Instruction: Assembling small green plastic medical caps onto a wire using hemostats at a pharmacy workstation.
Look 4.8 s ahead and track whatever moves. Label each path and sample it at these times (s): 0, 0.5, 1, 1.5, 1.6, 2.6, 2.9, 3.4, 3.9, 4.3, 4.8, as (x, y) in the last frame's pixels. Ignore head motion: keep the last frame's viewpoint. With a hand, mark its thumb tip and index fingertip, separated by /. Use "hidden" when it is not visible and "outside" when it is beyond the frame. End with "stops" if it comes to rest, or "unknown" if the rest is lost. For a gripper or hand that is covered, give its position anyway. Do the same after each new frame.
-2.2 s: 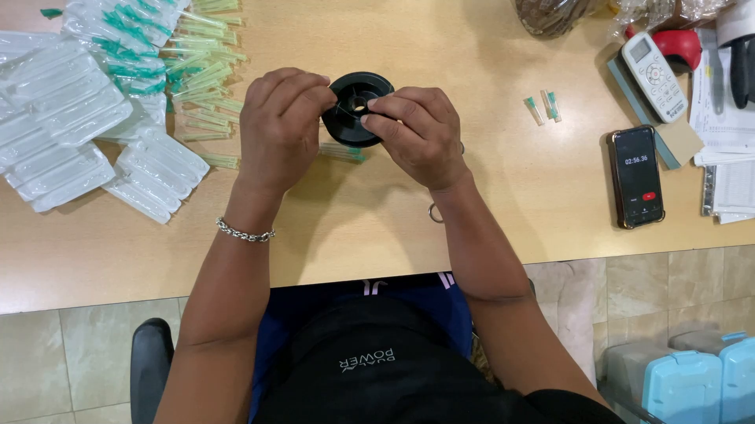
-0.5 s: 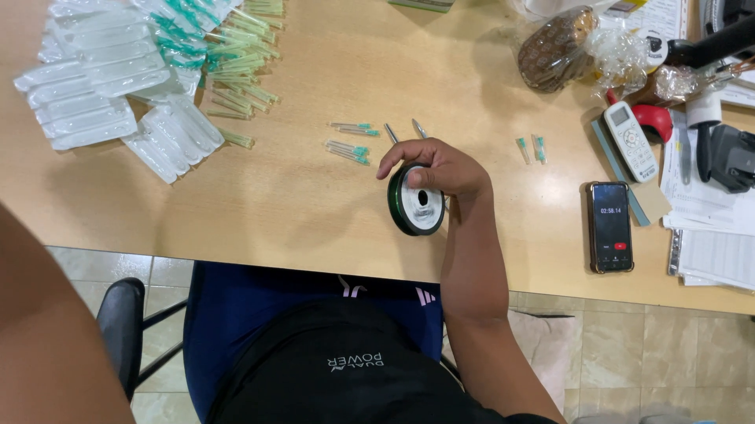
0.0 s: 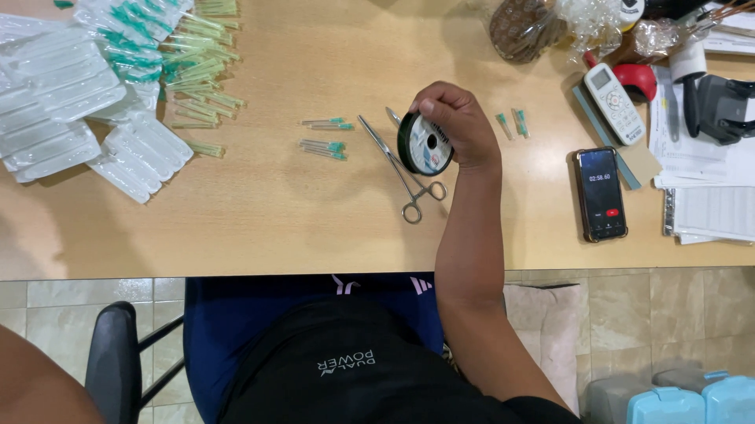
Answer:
black spool of nylon line: (425, 143) (433, 129) (443, 133) (452, 125) (451, 123) (436, 90) stops
small steel scissors: (395, 120) (395, 120) (395, 120) (395, 120) (395, 120) (395, 120) (395, 120) (414, 129) (422, 114) (419, 84) (421, 131)
right hand: (421, 106)/(414, 106) (431, 94)/(431, 100) (439, 101)/(440, 106) (451, 92)/(450, 96) (451, 91)/(450, 95) (441, 63)/(449, 69) (463, 100)/(476, 88) (436, 153)/(434, 142) (424, 100)/(411, 137) (415, 90)/(411, 114) (426, 160)/(431, 146)

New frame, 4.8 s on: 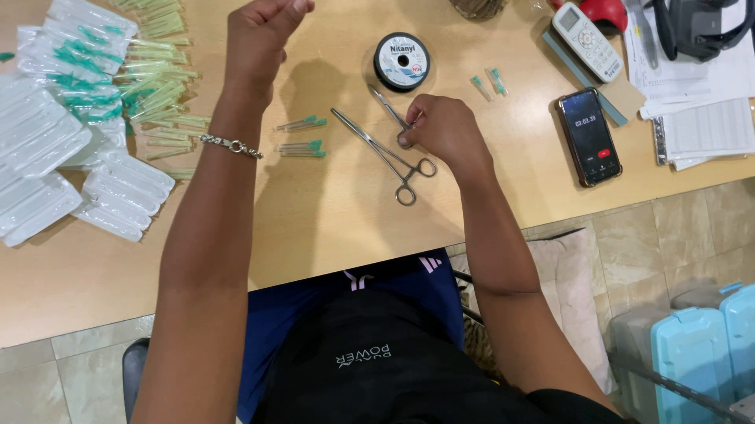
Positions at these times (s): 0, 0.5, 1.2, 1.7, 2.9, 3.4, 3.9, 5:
needle with green hub: (303, 121) (303, 121) (303, 121) (303, 121) (308, 87) (339, 69) (309, 99) (251, 62)
clear plastic needle cap: (291, 125) (291, 125) (291, 125) (291, 125) (294, 90) (291, 105) (284, 102) (284, 102)
left hand: (308, 3)/(313, 6) (306, 62)/(315, 55) (287, 72)/(300, 66) (287, 69)/(292, 69) (297, 90)/(308, 90) (285, 103)/(294, 104) (316, 103)/(314, 88) (259, 64)/(257, 57)
right hand: (407, 140)/(409, 125) (292, 76)/(300, 52) (297, 93)/(295, 83) (373, 49)/(372, 47) (316, 84)/(314, 75) (352, 60)/(350, 54) (315, 94)/(313, 90) (312, 86)/(312, 84)

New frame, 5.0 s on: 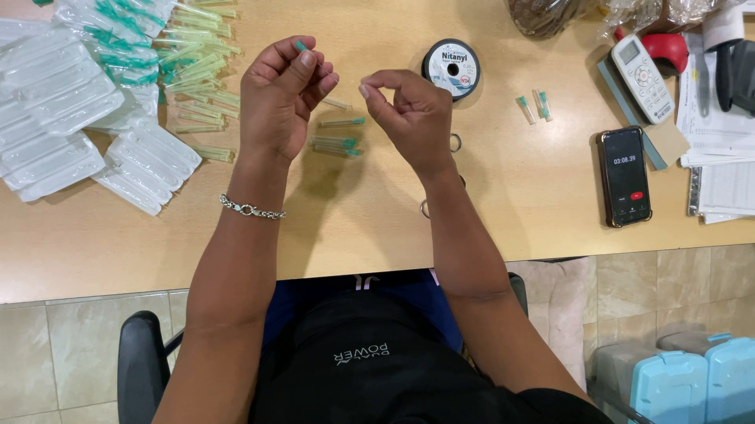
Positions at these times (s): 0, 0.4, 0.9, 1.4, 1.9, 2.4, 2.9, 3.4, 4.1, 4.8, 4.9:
needle with green hub: (304, 51) (305, 52) (306, 52) (312, 57) (314, 57) (313, 57) (292, 47) (307, 54) (298, 50) (311, 56) (332, 66)
left hand: (313, 55)/(311, 46) (317, 56)/(310, 56) (317, 56)/(310, 55) (324, 61)/(318, 60) (325, 61)/(319, 60) (323, 60)/(317, 59) (305, 50)/(297, 49) (320, 58)/(313, 56) (311, 53)/(302, 52) (326, 61)/(316, 56) (345, 77)/(338, 66)
right hand: (366, 88)/(366, 86) (366, 98)/(366, 100) (364, 99)/(365, 99) (366, 99)/(366, 104) (365, 97)/(366, 105) (353, 98)/(358, 85) (358, 103)/(378, 72) (355, 98)/(370, 89) (356, 93)/(373, 75) (351, 97)/(369, 74) (362, 93)/(374, 65)

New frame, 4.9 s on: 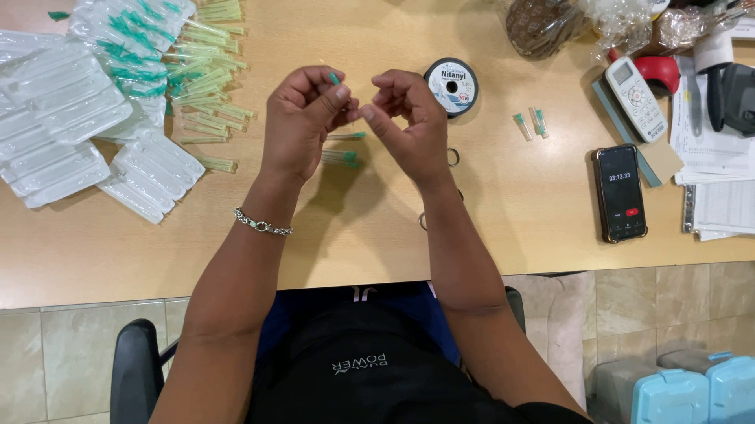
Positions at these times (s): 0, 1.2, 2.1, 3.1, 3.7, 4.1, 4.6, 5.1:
needle with green hub: (336, 82) (342, 117) (352, 128) (356, 132) (357, 132) (357, 133) (338, 137) (324, 112)
left hand: (349, 93)/(342, 82) (346, 125)/(344, 110) (355, 138)/(355, 122) (359, 142)/(359, 126) (361, 142)/(360, 126) (361, 142)/(361, 126) (329, 110)/(332, 106) (314, 96)/(315, 92)
right hand: (364, 108)/(376, 82) (372, 93)/(365, 89) (438, 58)/(452, 37) (369, 96)/(396, 71) (359, 106)/(382, 75) (361, 104)/(382, 75) (376, 94)/(376, 82) (376, 89)/(380, 26)

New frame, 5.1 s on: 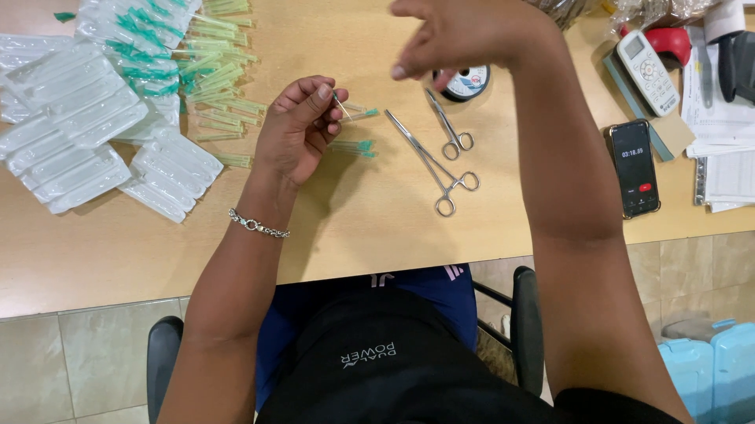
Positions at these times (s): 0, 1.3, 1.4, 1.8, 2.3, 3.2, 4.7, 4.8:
long steel hemostat: (429, 160) (433, 170) (431, 172) (444, 162) (338, 135) (339, 123) stops
needle with green hub: (340, 105) (351, 91) (349, 90) (344, 85) (298, 57) (320, 65) stops
left hand: (330, 89)/(330, 84) (334, 90)/(326, 87) (332, 88)/(324, 86) (327, 85)/(319, 81) (282, 66)/(276, 64) (303, 72)/(303, 64) (300, 72)/(308, 74) (300, 72)/(308, 75)
right hand: (395, 78)/(394, 13) (461, 216)/(472, 195) (460, 218)/(469, 188) (449, 213)/(466, 194) (352, 203)/(358, 184) (339, 187)/(363, 181) (350, 192)/(369, 186) (350, 192)/(369, 186)

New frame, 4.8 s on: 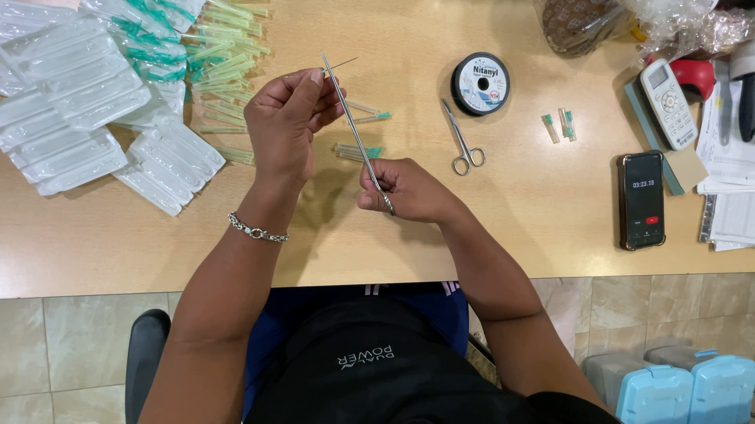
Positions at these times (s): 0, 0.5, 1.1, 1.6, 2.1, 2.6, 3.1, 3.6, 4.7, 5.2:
long steel hemostat: (357, 135) (357, 135) (357, 136) (357, 136) (354, 144) (354, 140) (361, 152) (427, 137) stops
needle with green hub: (336, 67) (336, 67) (335, 68) (335, 68) (330, 74) (336, 72) (324, 67) (331, 69) (302, 66) hidden
left hand: (318, 73)/(326, 76) (318, 74)/(326, 77) (318, 73)/(327, 79) (318, 73)/(326, 81) (316, 79)/(325, 90) (317, 80)/(323, 88) (308, 72)/(316, 73) (317, 76)/(327, 76) (290, 68)/(296, 67) outside
right hand: (357, 201)/(377, 196) (355, 203)/(377, 196) (355, 203)/(375, 197) (353, 202)/(375, 198) (368, 215)/(378, 212) (351, 208)/(375, 199) (360, 237)/(375, 207) (424, 184)/(445, 168) (498, 71)/(497, 77) (559, 64)/(554, 77)

